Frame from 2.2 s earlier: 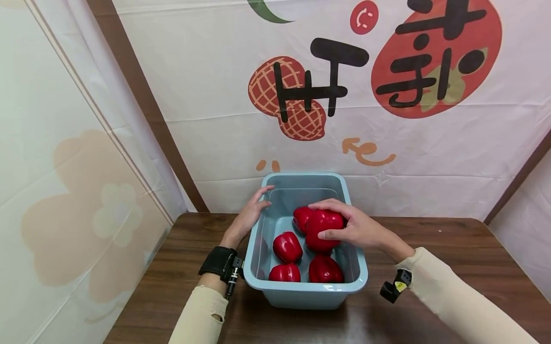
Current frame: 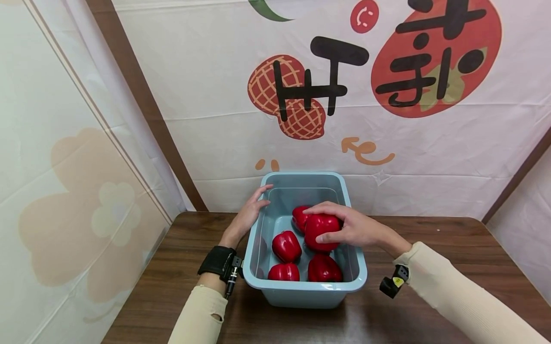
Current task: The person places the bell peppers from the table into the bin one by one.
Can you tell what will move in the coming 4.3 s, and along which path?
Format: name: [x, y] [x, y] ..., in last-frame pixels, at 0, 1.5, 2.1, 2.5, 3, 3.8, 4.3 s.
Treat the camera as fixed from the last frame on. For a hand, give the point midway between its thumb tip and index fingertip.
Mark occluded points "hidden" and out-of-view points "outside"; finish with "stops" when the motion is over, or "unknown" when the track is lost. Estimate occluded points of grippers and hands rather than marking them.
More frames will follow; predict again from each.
red bell pepper: [322, 232] hidden [320, 240] [320, 244] [320, 246] [308, 247] [308, 247]

